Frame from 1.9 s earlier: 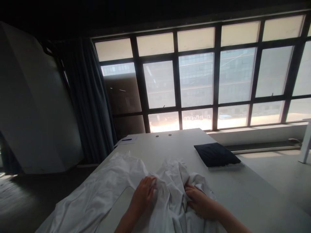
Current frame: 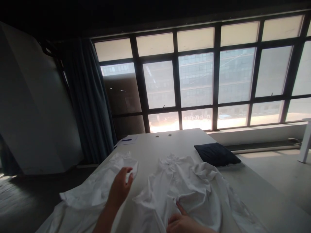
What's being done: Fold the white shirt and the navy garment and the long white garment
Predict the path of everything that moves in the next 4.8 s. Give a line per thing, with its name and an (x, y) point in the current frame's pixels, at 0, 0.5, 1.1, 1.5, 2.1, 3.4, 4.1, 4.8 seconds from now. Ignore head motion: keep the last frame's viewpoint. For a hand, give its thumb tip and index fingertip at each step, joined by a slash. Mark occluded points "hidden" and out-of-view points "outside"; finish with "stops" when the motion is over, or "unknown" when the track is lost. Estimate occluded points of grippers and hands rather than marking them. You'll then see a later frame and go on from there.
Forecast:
white long-sleeved shirt: (182, 194) (176, 190) (177, 186) (176, 186) (177, 188) (175, 184) (174, 185) (182, 189)
left hand: (132, 175)/(133, 171) (163, 207)/(161, 186) (167, 211)/(169, 209) (158, 212)/(165, 210) (167, 205)/(166, 204) (177, 223)/(181, 203) (180, 222)/(185, 215) (178, 217)/(174, 232)

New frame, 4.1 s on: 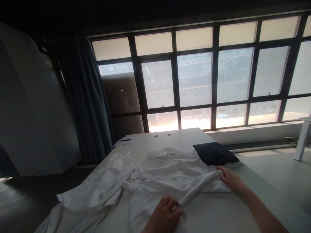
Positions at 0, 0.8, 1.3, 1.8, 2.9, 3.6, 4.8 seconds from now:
white long-sleeved shirt: (173, 184) (180, 188) (178, 189) (181, 198) (185, 208) (188, 209) (190, 209)
left hand: (178, 221)/(184, 214) (176, 217)/(173, 231) (163, 218)/(160, 188) (169, 232)/(167, 211) (145, 228)/(144, 216) (178, 192)/(178, 186) (169, 187)/(167, 179)
right hand: (224, 176)/(217, 170) (221, 169)/(226, 177) (196, 191)/(196, 179) (190, 201)/(189, 189) (222, 210)/(227, 206) (182, 184)/(180, 179) (218, 163)/(217, 162)

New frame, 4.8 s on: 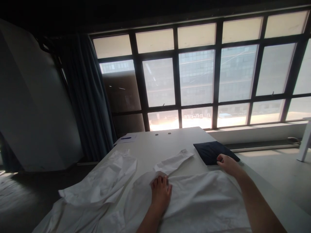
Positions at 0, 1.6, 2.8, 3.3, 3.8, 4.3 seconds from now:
white long-sleeved shirt: (190, 207) (189, 207) (181, 207) (185, 212) (184, 210) (184, 208)
left hand: (169, 185)/(167, 177) (176, 188)/(172, 177) (144, 199)/(142, 187) (160, 188)/(158, 179) (168, 181)/(168, 177) (171, 169)/(169, 177)
right hand: (219, 162)/(218, 161) (183, 187)/(183, 180) (197, 188)/(198, 177) (193, 195)/(197, 196) (175, 179)/(173, 179) (191, 163)/(192, 159)

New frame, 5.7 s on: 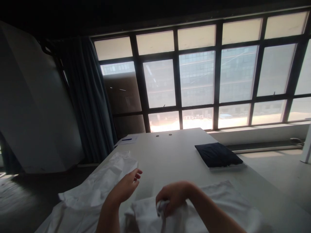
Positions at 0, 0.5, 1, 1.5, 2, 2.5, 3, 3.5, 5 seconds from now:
white long-sleeved shirt: (190, 214) (181, 211) (185, 214) (183, 212) (188, 210) (189, 209) (187, 208) (187, 201) (185, 198)
left hand: (139, 181)/(142, 175) (143, 182)/(141, 177) (167, 201)/(161, 187) (162, 190)/(158, 178) (151, 195)/(152, 193) (157, 208)/(152, 192) (152, 223)/(146, 203) (159, 193)/(153, 180) (141, 194)/(141, 186)
right hand: (167, 218)/(158, 213) (167, 184)/(165, 175) (169, 186)/(170, 176) (178, 202)/(175, 187) (224, 180)/(228, 177) (228, 183)/(227, 182) (235, 191)/(227, 184) unknown

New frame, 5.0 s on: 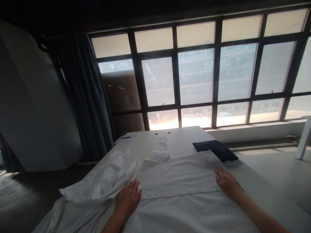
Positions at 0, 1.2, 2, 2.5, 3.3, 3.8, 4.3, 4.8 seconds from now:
white long-sleeved shirt: (182, 193) (186, 188) (185, 190) (185, 186) (184, 189) (182, 186) stops
left hand: (140, 190)/(140, 182) (161, 202)/(164, 189) (146, 217)/(148, 197) (168, 218)/(169, 195) (146, 225)/(149, 205) (150, 208)/(151, 189) (165, 232)/(161, 230) (162, 210)/(159, 214)
right hand: (218, 177)/(215, 170) (165, 205)/(165, 187) (233, 195)/(230, 182) (181, 215)/(175, 193) (228, 202)/(218, 188) (204, 190)/(202, 178) (206, 189)/(204, 181) (180, 215)/(182, 211)

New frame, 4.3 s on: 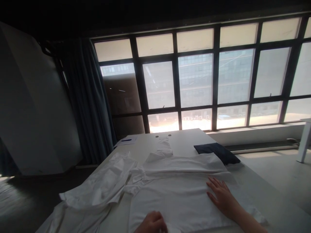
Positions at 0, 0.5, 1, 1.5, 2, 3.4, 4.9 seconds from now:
left hand: outside (164, 215)/(162, 219) (155, 219)/(156, 200) outside/(150, 207) (152, 228)/(159, 212) unknown
right hand: (209, 193)/(207, 185) (184, 220)/(186, 216) (166, 202)/(166, 198) (169, 226)/(172, 216) outside (165, 158)/(165, 155) (199, 226)/(194, 208)

